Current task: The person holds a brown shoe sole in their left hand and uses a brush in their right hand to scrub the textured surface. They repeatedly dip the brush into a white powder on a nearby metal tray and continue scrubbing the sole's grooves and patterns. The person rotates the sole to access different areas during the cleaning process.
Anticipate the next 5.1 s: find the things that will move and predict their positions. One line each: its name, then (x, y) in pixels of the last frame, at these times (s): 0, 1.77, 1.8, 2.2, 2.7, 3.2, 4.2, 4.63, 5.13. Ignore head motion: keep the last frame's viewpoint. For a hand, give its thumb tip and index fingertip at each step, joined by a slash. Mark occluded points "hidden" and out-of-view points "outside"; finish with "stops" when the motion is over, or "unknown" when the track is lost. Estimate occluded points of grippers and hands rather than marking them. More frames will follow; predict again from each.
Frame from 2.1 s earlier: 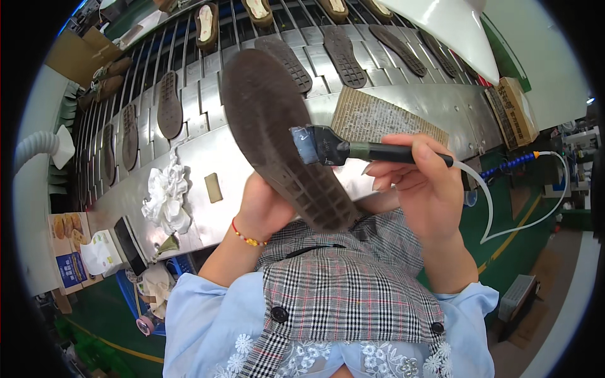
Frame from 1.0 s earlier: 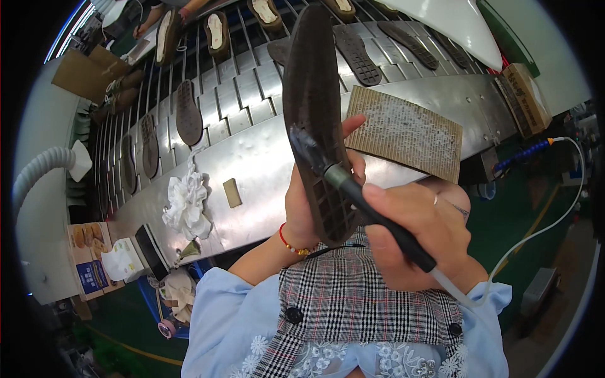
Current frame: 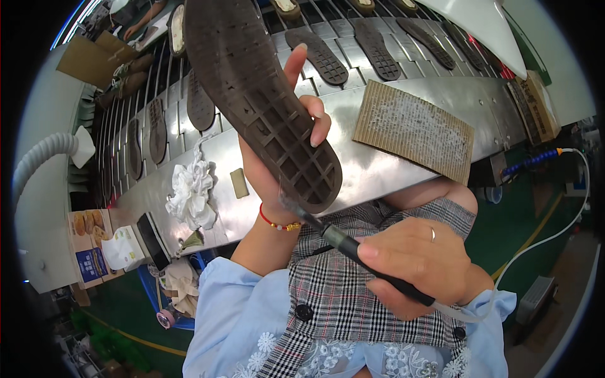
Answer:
black brush with feed tube: (354, 250) (414, 237) (410, 251) (431, 217) (447, 197) (421, 153) (400, 169) (315, 278) (314, 285)
brown rubber shoe sole: (260, 99) (350, 150) (351, 151) (350, 151) (337, 160) (319, 119) (265, 70) stops
brown rubber shoe sole: (199, 100) (199, 100) (199, 100) (199, 100) (199, 100) (199, 100) (215, 143) (262, 134) (225, 148)
left hand: (236, 104)/(272, 53) (267, 123)/(351, 128) (266, 124)/(350, 128) (253, 133)/(334, 129) (245, 142)/(320, 138) (264, 100)/(326, 97) (192, 134)/(223, 103) (225, 153)/(263, 98) (182, 146)/(215, 86)
right hand: (370, 270)/(367, 241) (446, 273)/(434, 262) (448, 273)/(436, 261) (461, 256)/(448, 244) (478, 233)/(470, 209) (464, 160)/(438, 145) (448, 165)/(417, 159) (341, 291)/(336, 279) (340, 297)/(331, 282)

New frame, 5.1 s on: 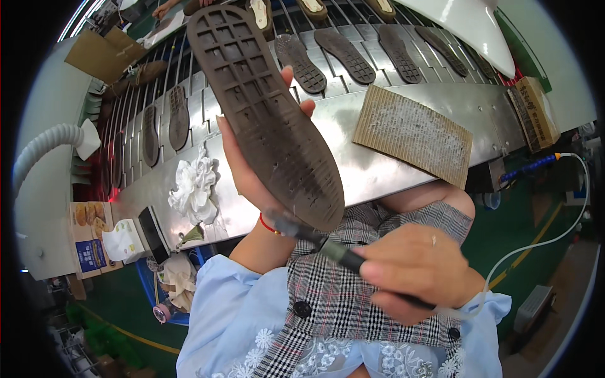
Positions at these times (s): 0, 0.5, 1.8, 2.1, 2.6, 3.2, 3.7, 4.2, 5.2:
black brush with feed tube: (346, 257) (342, 265) (404, 194) (416, 229) (465, 191) (416, 177) (372, 227) (345, 261) (364, 235)
brown rubber shoe sole: (268, 121) (262, 121) (317, 156) (322, 164) (309, 163) (333, 187) (296, 116) (234, 112) (278, 122)
left hand: (215, 123)/(254, 69) (196, 119)/(246, 73) (269, 104)/(334, 105) (271, 110)/(342, 112) (274, 157)/(308, 139) (310, 181)/(348, 176) (264, 132)/(307, 92) (209, 153)/(239, 86) (235, 113)/(293, 80)
right hand: (367, 272)/(366, 248) (369, 264)/(364, 244) (429, 248)/(418, 234) (451, 248)/(435, 235) (499, 228)/(488, 207) (463, 171)/(432, 165) (378, 256)/(386, 224) (360, 288)/(359, 264) (394, 275)/(380, 260)

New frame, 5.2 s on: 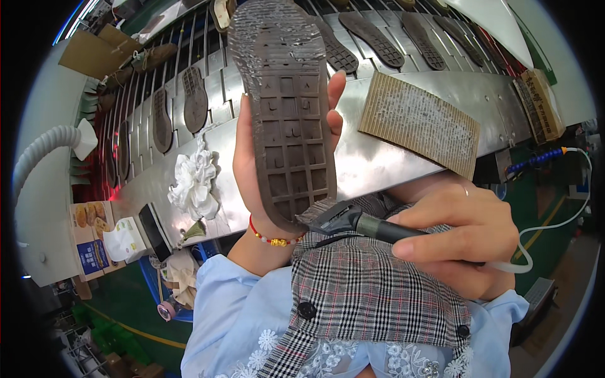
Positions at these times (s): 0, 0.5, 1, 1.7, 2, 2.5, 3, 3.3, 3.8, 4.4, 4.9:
black brush with feed tube: (384, 231) (402, 232) (428, 238) (472, 197) (480, 147) (435, 137) (438, 140) (442, 132) (352, 230) (359, 209) (354, 237)
brown rubber shoe sole: (286, 109) (338, 128) (361, 132) (379, 132) (371, 136) (288, 57) (280, 59) stops
brown ribbed shoe sole: (195, 99) (195, 99) (195, 99) (195, 99) (195, 99) (195, 99) (211, 85) (217, 68) (309, 80) (245, 95) (272, 116)
left hand: (239, 99)/(302, 63) (281, 104)/(355, 101) (294, 104)/(370, 114) (270, 115)/(357, 116) (266, 115)/(351, 114) (246, 51)/(298, 41) (208, 84)/(202, 84) (190, 81)/(224, 49) (276, 109)/(292, 71) (207, 107)/(237, 57) (235, 95)/(287, 69)
right hand: (415, 273)/(402, 258) (450, 262)/(427, 259) (467, 260)/(452, 254) (499, 230)/(485, 217) (515, 201)/(500, 175) (473, 154)/(451, 134) (465, 146)/(449, 136) (474, 133)/(451, 123) (379, 244)/(381, 217) (366, 257)/(359, 237) (379, 273)/(360, 260)

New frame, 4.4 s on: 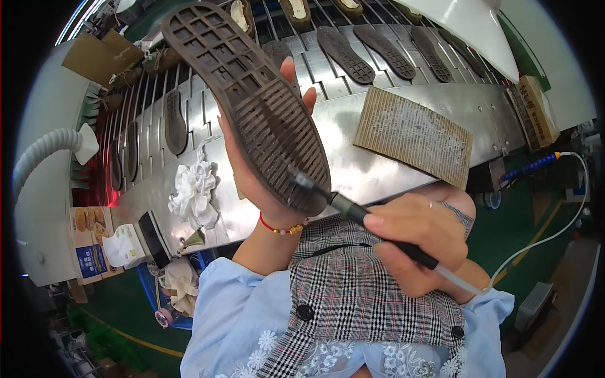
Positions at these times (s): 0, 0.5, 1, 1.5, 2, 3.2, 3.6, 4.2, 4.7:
black brush with feed tube: (361, 215) (356, 242) (375, 263) (407, 251) (451, 216) (329, 253) (315, 259) (321, 275) (343, 289)
brown ribbed shoe sole: (255, 109) (288, 126) (309, 150) (312, 160) (317, 161) (283, 150) (253, 139) (246, 138) (284, 159)
left hand: (214, 119)/(242, 72) (239, 109)/(290, 85) (260, 113)/(317, 108) (246, 120)/(315, 120) (263, 172)/(295, 150) (272, 157)/(311, 130) (239, 149)/(270, 106) (210, 131)/(241, 104) (242, 123)/(313, 113)
right hand: (368, 261)/(362, 241) (381, 277)/(363, 263) (411, 283)/(389, 273) (436, 269)/(426, 260) (486, 257)/(471, 239) (348, 274)/(338, 249) (340, 287)/(324, 264) (349, 306)/(330, 292) (376, 310)/(359, 303)

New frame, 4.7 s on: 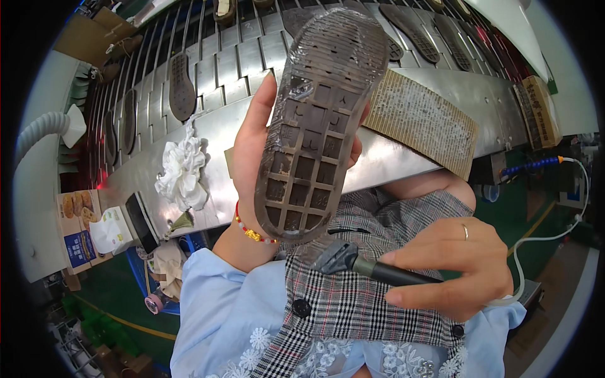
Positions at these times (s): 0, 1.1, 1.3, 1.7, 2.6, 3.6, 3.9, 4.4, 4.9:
black brush with feed tube: (383, 272) (452, 226) (455, 209) (456, 156) (467, 154) (468, 161) (447, 150) (317, 196) (298, 241)
brown ribbed shoe sole: (317, 123) (342, 141) (331, 142) (317, 131) (292, 141) (277, 164) (279, 167) (283, 120) (262, 111)
left hand: (266, 81)/(353, 78) (237, 115)/(325, 110) (232, 119)/(312, 111) (261, 123)/(316, 111) (228, 150)/(275, 131) (208, 177)/(247, 160) (225, 169)/(265, 158) (258, 138)/(296, 124) (238, 135)/(271, 108)
right hand: (416, 293)/(403, 287) (479, 253)/(466, 246) (493, 253)/(482, 228) (480, 204)/(474, 174) (500, 195)/(489, 178) (503, 209)/(486, 197) (490, 192)/(473, 164) (345, 216)/(336, 178) (328, 261)/(312, 232)

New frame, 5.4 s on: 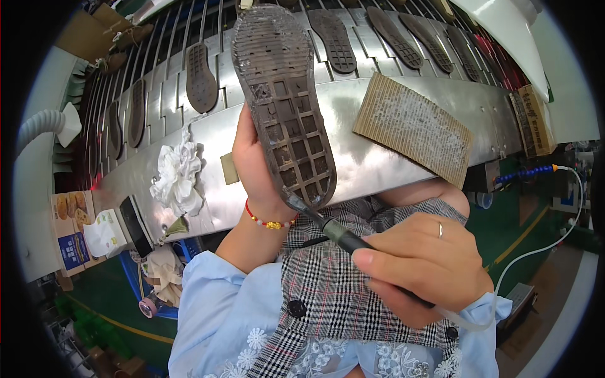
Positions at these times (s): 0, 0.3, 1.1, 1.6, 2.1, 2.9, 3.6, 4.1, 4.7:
black brush with feed tube: (354, 245) (354, 239) (404, 181) (423, 154) (355, 230) (325, 267) (354, 282) (391, 266) (408, 197)
brown ribbed shoe sole: (284, 104) (286, 108) (262, 44) stops
brown ribbed shoe sole: (201, 77) (201, 77) (206, 74) (227, 93) (281, 94) (230, 95) (290, 130) (306, 150) (304, 155)
left hand: (248, 106)/(294, 86) (254, 100)/(297, 76) (202, 80)/(181, 80) (186, 94)/(224, 56) (240, 133)/(300, 82) (178, 117)/(225, 50) (245, 94)/(313, 68) (258, 125)/(313, 109) (288, 175)/(288, 137)
right hand: (368, 285)/(360, 259) (380, 280)/(363, 256) (419, 207)/(415, 188) (469, 166)/(434, 142) (362, 273)/(361, 243) (363, 283)/(351, 262) (399, 298)/(375, 285) (433, 284)/(407, 276) (455, 255)/(434, 242)

